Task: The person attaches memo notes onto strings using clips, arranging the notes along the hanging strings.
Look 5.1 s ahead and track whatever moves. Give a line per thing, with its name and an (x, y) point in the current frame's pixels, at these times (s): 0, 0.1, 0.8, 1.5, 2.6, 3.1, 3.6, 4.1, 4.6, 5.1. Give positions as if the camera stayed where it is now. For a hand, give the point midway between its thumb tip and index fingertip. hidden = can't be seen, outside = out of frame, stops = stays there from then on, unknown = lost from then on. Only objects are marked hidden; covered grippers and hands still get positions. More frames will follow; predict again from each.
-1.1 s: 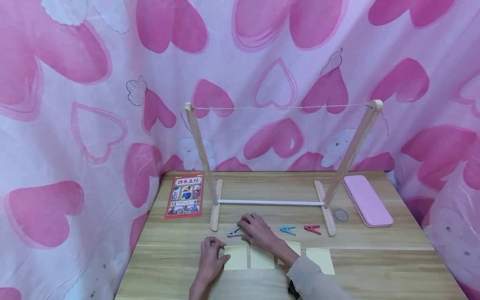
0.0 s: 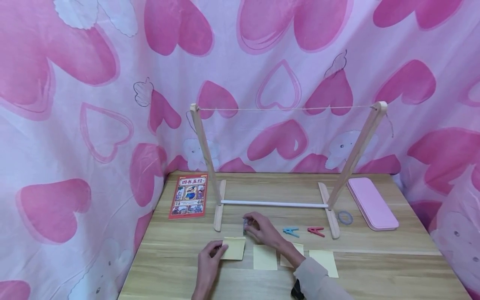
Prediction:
gray clothespin: (245, 225) (246, 223) (249, 193) (245, 147) (232, 104) (230, 107) (227, 111) stops
yellow memo note: (233, 248) (232, 247) (228, 219) (231, 176) (234, 128) stops
left hand: (227, 245) (225, 244) (219, 219) (221, 175) (221, 124) (221, 122) (220, 122) (221, 124) (226, 127) (226, 137)
right hand: (244, 224) (244, 223) (249, 193) (247, 141) (230, 93) (228, 97) (226, 102) (226, 104) (231, 104) (267, 175)

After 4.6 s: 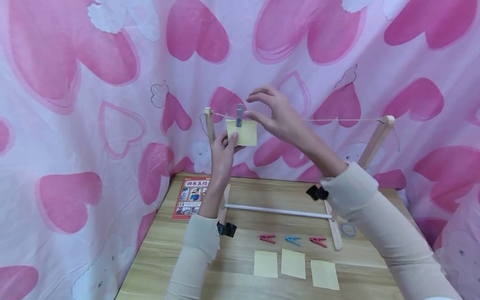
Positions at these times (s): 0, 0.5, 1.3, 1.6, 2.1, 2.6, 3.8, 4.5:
red clothespin: (268, 238) (268, 238) (268, 238) (268, 238) (268, 238) (268, 238) (282, 232) (291, 218)
yellow memo note: (265, 264) (265, 264) (265, 264) (265, 264) (265, 264) (267, 264) (262, 250) (267, 239)
left hand: (237, 131) (237, 141) (239, 216) (249, 234) (261, 252) (263, 262) (253, 244) (255, 229)
right hand: (245, 109) (276, 180) (293, 214) (282, 228) (278, 237) (275, 241) (280, 231) (289, 216)

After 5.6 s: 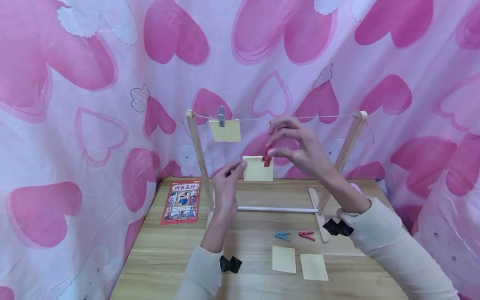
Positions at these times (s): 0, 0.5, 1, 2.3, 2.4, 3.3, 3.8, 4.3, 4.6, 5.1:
red clothespin: (268, 156) (263, 115) (259, 114) (257, 120) stops
yellow memo note: (258, 168) (260, 144) (259, 139) (258, 138) (258, 139) (259, 138) (257, 129) stops
left hand: (246, 162) (248, 138) (246, 132) (245, 133) (245, 133) (248, 144) (245, 161) (250, 210) (264, 236) (275, 248)
right hand: (269, 150) (266, 103) (261, 102) (257, 113) (258, 113) (265, 132) (285, 208) (303, 218) (302, 222) (299, 226)

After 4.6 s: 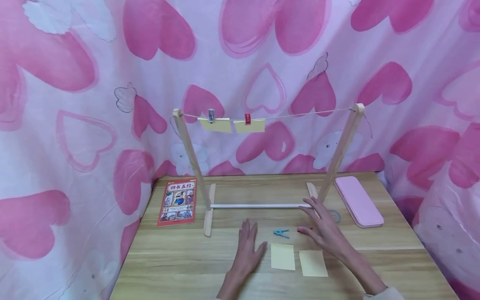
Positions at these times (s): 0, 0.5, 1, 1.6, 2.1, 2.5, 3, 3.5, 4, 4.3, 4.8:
blue clothespin: (281, 233) (281, 233) (281, 233) (281, 235) (287, 231) (291, 226) (307, 191) (302, 141) (291, 105) (288, 107) (284, 114)
yellow memo note: (283, 257) (283, 257) (281, 260) (279, 257) (273, 252) (273, 252) (273, 221) (278, 168) (283, 144) (284, 138) (284, 135)
left hand: (262, 235) (273, 246) (275, 257) (269, 251) (265, 243) (264, 240) (262, 213) (267, 159) (270, 135) (271, 129) (272, 126)
right hand: (299, 220) (297, 224) (290, 235) (289, 236) (293, 228) (296, 223) (312, 190) (310, 134) (295, 94) (291, 96) (286, 104)

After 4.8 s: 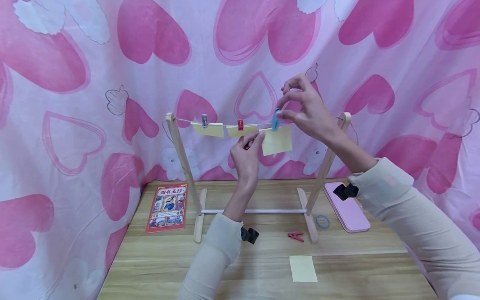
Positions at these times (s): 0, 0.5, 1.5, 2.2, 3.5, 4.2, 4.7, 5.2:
red clothespin: (295, 237) (295, 237) (295, 237) (295, 237) (295, 237) (298, 235) (309, 227) (320, 211)
yellow memo note: (303, 268) (303, 268) (303, 268) (303, 268) (303, 268) (303, 269) (301, 257) (298, 240)
left hand: (264, 131) (262, 131) (264, 139) (264, 141) (296, 264) (293, 266) (290, 256) (285, 238)
right hand: (278, 111) (275, 115) (286, 120) (305, 189) (308, 233) (303, 240) (311, 228) (323, 211)

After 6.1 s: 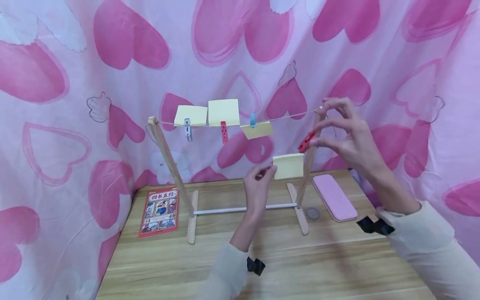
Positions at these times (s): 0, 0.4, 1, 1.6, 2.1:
red clothespin: (306, 142) (298, 112) (293, 109) (290, 111) (289, 112)
yellow memo note: (289, 167) (292, 135) (292, 130) stops
left hand: (276, 166) (280, 136) (280, 132) stops
right hand: (313, 139) (301, 105) (296, 101) stops

